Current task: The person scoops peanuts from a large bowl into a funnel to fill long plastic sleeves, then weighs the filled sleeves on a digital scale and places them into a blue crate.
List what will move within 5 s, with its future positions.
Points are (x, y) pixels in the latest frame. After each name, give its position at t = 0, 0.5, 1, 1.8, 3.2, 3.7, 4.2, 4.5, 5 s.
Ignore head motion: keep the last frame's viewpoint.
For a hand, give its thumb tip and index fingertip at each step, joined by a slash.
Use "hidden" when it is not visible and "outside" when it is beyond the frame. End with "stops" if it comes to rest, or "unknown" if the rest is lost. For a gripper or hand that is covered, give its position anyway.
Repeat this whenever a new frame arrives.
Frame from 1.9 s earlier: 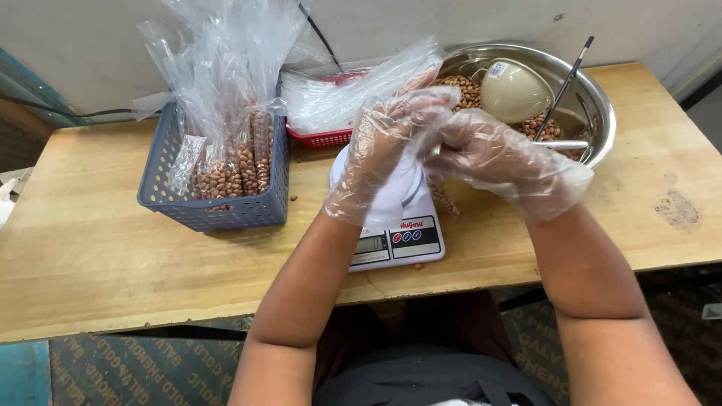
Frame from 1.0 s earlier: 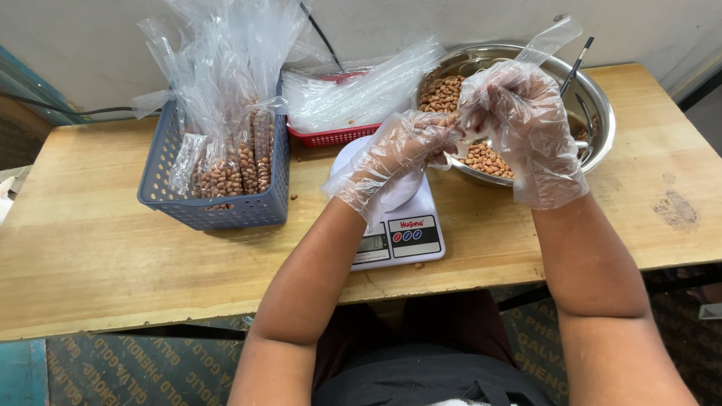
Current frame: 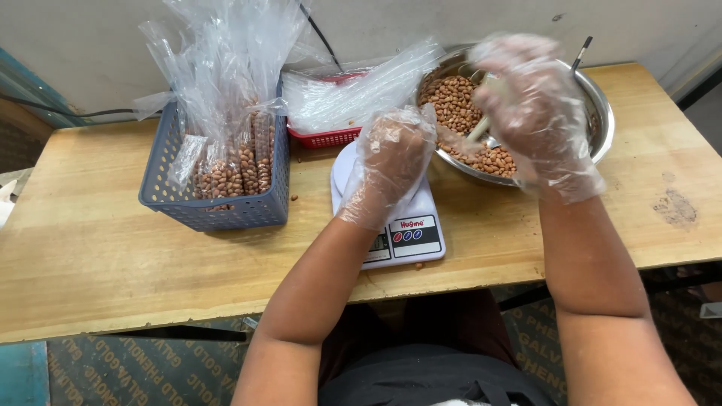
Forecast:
clear plastic sleeve of peanuts: (451, 139) (450, 139) (429, 113) (381, 172) (381, 173) (381, 173) (420, 175) (410, 163) (411, 153)
beige plastic funnel: (500, 94) (500, 94) (500, 94) (500, 94) (500, 94) (500, 94) (496, 93) (527, 58) (533, 49)
left hand: (419, 121)/(418, 121) (422, 124)/(423, 130) (422, 129)/(423, 118) (360, 144)/(358, 138) (357, 128)/(374, 105) (412, 165)/(414, 131) (433, 198)/(425, 163) (405, 167)/(449, 162) (409, 167)/(414, 155)
right hand: (483, 80)/(475, 65) (453, 126)/(434, 108) (494, 75)/(498, 88) (448, 161)/(443, 153) (550, 56)/(539, 29) (533, 60)/(524, 55) (508, 91)/(520, 79) (580, 30)/(584, 49) (620, 25)/(630, 12)

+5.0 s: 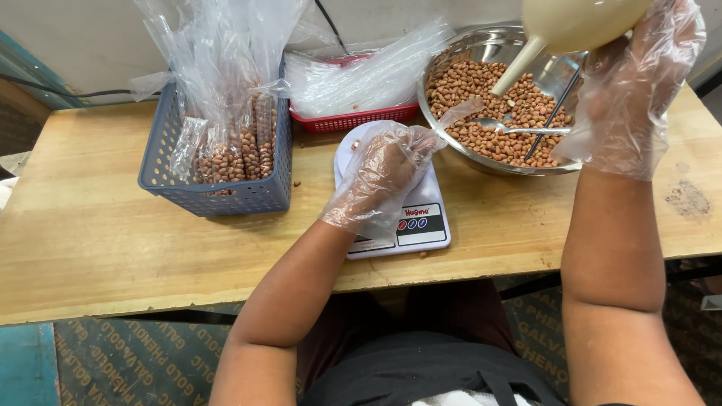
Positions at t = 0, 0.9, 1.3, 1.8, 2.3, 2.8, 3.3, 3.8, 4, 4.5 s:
clear plastic sleeve of peanuts: (420, 140) (384, 144) (375, 146) (379, 143) (397, 136) hidden hidden hidden hidden hidden
beige plastic funnel: (575, 19) (527, 26) (488, 45) (451, 76) (426, 70) (433, 79) (438, 88) (431, 92) (425, 91) (424, 99)
metal spoon: (521, 130) (521, 130) (521, 130) (521, 130) (523, 130) (521, 100) (526, 96) (524, 99) (520, 98) (531, 61)
left hand: (416, 155)/(422, 142) (441, 143)/(443, 114) (447, 138)/(452, 141) (438, 140)/(445, 127) (436, 130)/(429, 110) (434, 135)/(421, 116) (418, 133)/(413, 125) (405, 133)/(408, 127) (400, 135)/(407, 129) (397, 138)/(401, 145)
right hand: (657, 0)/outside (604, 19)/(590, 35) (558, 40)/(542, 48) (570, 40)/(524, 54) (565, 136)/(576, 144) (558, 55)/(559, 61) (588, 51)/(589, 58) (581, 56)/(581, 62) (559, 80)/(572, 70) (606, 30)/(605, 37)

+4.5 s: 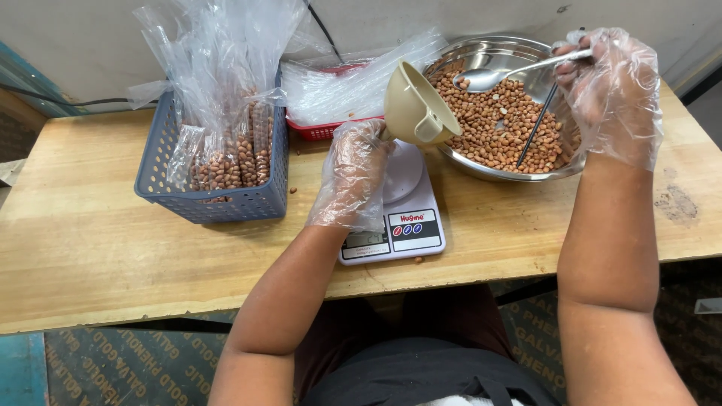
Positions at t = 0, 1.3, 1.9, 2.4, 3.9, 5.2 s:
beige plastic funnel: (417, 106) (358, 56) (417, 85) (506, 78) (485, 90) (485, 90)
metal spoon: (519, 70) (473, 112) (501, 130) stops
left hand: (391, 143)/(396, 151) (381, 118)/(389, 108) (403, 135)/(406, 136) (400, 131)/(398, 131) (359, 154)/(368, 138) (348, 143)/(353, 116)
right hand: (589, 41)/(589, 47) (555, 39)/(553, 51) (527, 80)/(499, 53) (536, 53)/(533, 59) (465, 141)/(450, 145) (541, 83)/(479, 78)

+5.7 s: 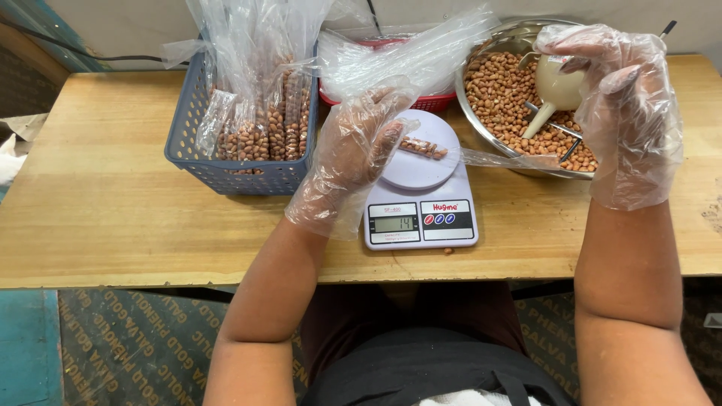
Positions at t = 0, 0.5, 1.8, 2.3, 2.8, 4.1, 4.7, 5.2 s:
clear plastic sleeve of peanuts: (430, 150) (430, 150) (453, 136) (452, 136) (452, 135) (458, 131) (449, 132) (438, 131)
beige plastic funnel: (560, 81) (560, 81) outside outside outside (508, 29) (502, 35) (505, 35)
metal spoon: (562, 129) (562, 129) (562, 129) (562, 129) (562, 129) (562, 129) (571, 112) (560, 85)
left hand: (401, 124)/(410, 95) (446, 157)/(443, 105) (483, 103)/(488, 104) (486, 100)/(477, 97) (502, 87)/(493, 86) (500, 101)/(500, 87) (497, 108)/(498, 88) (498, 107)/(500, 92)
right hand: (629, 75)/(548, 57) (657, 21)/(602, 25) outside/(706, 10) unknown

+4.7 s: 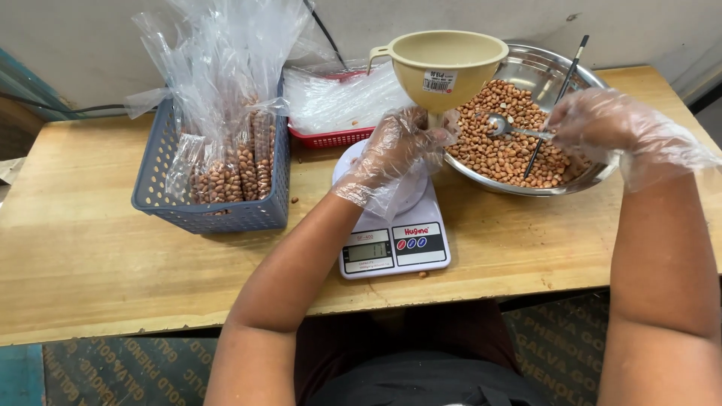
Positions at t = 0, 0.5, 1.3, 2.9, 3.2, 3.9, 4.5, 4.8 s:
clear plastic sleeve of peanuts: (406, 162) (396, 162) (387, 164) (386, 159) (385, 158) (395, 162) (415, 121) (431, 122)
beige plastic funnel: (446, 70) (448, 71) (448, 72) (457, 59) (455, 60) (449, 52) (439, 23) (479, 25)
metal spoon: (528, 132) (517, 106) (542, 103) (523, 11) (546, 20) (597, 41) (515, 157) (515, 157)
left hand: (451, 135)/(452, 116) (452, 135)/(453, 120) (448, 137)/(450, 119) (414, 127)/(432, 96) (424, 123)/(435, 96) (442, 110)/(445, 94) (434, 81)/(444, 53) (440, 89)/(428, 36)
right hand: (554, 141)/(548, 134) (558, 67)/(565, 69) (603, 73)/(584, 86) outside/(689, 89) unknown

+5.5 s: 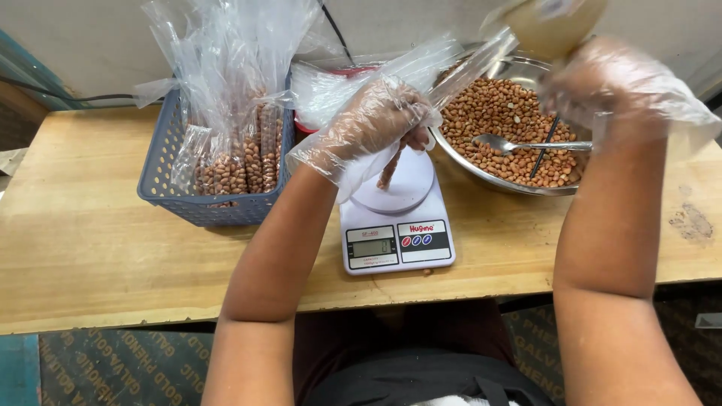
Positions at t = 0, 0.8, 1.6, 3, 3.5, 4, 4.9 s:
clear plastic sleeve of peanuts: (397, 152) (422, 119) (404, 174) (405, 173) (373, 141) (251, 106) (249, 163)
beige plastic funnel: (553, 23) (512, 100) stops
left hand: (425, 109)/(433, 124) (414, 138)/(415, 123) (370, 157)/(363, 138) (370, 156)/(374, 113) (406, 211)/(399, 190) (408, 217)/(396, 224) (400, 185)/(404, 187)
right hand: (537, 83)/(544, 85) (505, 40)/(499, 58) (467, 166)/(467, 147) (439, 201)/(450, 184) (387, 141)/(396, 162) (257, 49)/(258, 73) (219, 138)/(215, 116)

